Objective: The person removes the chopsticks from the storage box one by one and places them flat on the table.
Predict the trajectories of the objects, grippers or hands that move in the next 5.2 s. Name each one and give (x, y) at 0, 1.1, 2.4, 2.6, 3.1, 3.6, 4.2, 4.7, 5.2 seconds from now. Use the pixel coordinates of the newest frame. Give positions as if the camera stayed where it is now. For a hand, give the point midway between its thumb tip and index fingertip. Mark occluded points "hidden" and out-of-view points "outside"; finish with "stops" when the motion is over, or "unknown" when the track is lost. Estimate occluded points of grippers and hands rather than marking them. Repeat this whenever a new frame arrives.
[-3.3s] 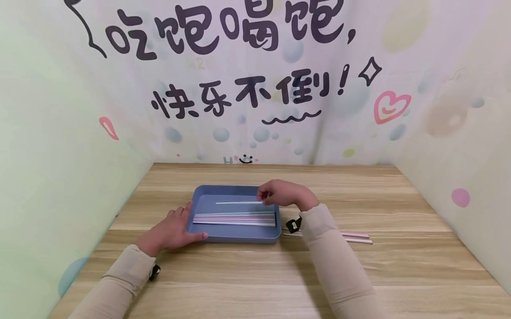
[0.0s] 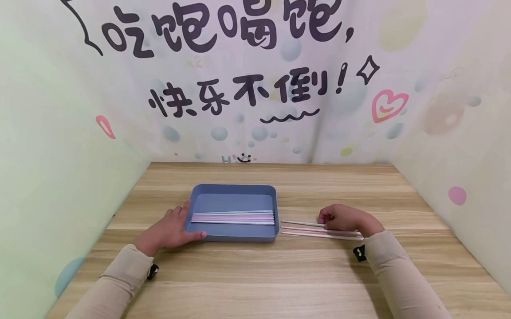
right hand: (324, 225) (311, 213) (246, 199) (242, 200) (237, 207) stops

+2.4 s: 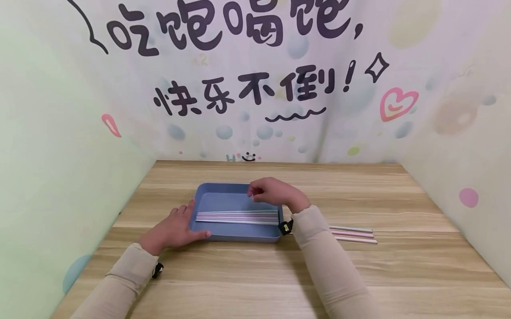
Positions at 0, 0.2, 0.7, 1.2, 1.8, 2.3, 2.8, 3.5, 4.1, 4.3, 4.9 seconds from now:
light blue chopstick: (238, 211) (238, 211) (238, 211) (238, 212) (239, 212) (239, 210) (239, 209) (240, 203) (255, 203) (264, 203) (307, 207)
right hand: (251, 199) (246, 200) (242, 207) (241, 211) (241, 211) (240, 210) (241, 210) (242, 203) (259, 202) (266, 203) (307, 207)

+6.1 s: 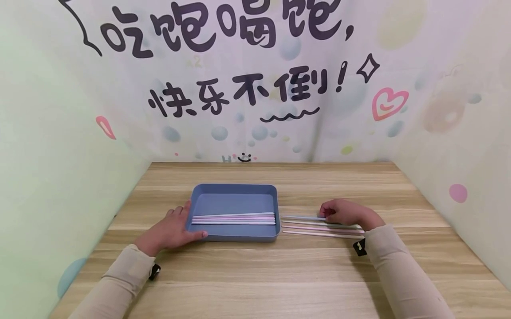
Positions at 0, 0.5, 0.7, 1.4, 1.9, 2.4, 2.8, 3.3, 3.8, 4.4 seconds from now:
right hand: (325, 220) (324, 219) (324, 219) (310, 207) (276, 198) (250, 198) (242, 202) (238, 208) (236, 213) (237, 213)

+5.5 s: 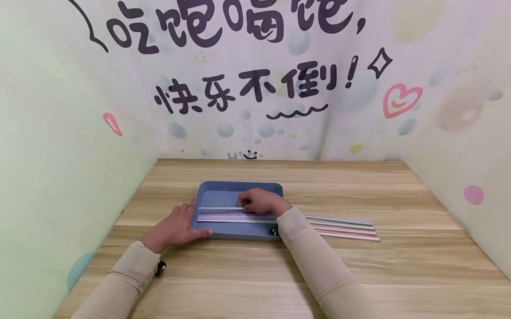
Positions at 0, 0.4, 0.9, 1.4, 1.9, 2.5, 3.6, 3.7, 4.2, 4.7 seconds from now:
pale green chopstick: (240, 208) (240, 207) (243, 199) (259, 198) (286, 202) (305, 203) (332, 210) (332, 211) (331, 214) (330, 215)
right hand: (242, 209) (242, 206) (246, 199) (262, 197) (286, 201) (305, 203) (334, 212) (334, 213) (331, 214) (330, 215)

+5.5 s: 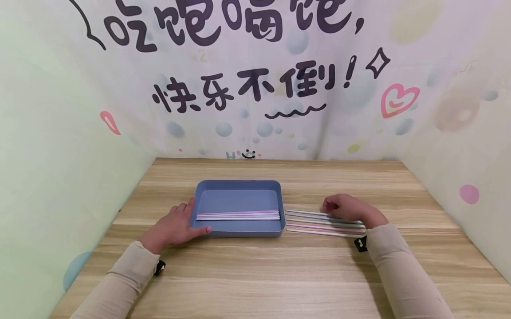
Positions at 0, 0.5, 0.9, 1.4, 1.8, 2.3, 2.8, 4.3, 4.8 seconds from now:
right hand: (327, 212) (307, 202) (284, 198) (255, 197) (246, 198) (241, 203) stops

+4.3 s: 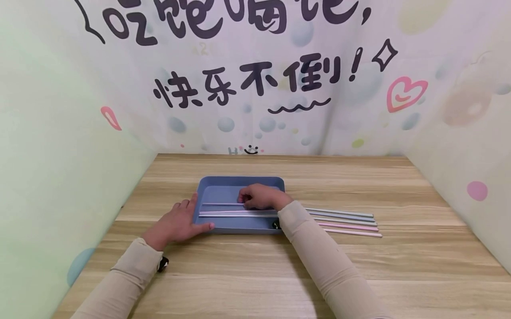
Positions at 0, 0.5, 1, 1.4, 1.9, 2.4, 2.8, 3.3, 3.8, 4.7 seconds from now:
lilac chopstick: (243, 204) (242, 202) (242, 195) (253, 194) (284, 194) (317, 199) (331, 203) (333, 207) stops
right hand: (242, 205) (242, 203) (244, 195) (255, 194) (283, 195) (316, 199) (330, 203) (333, 208) (332, 208) (301, 194)

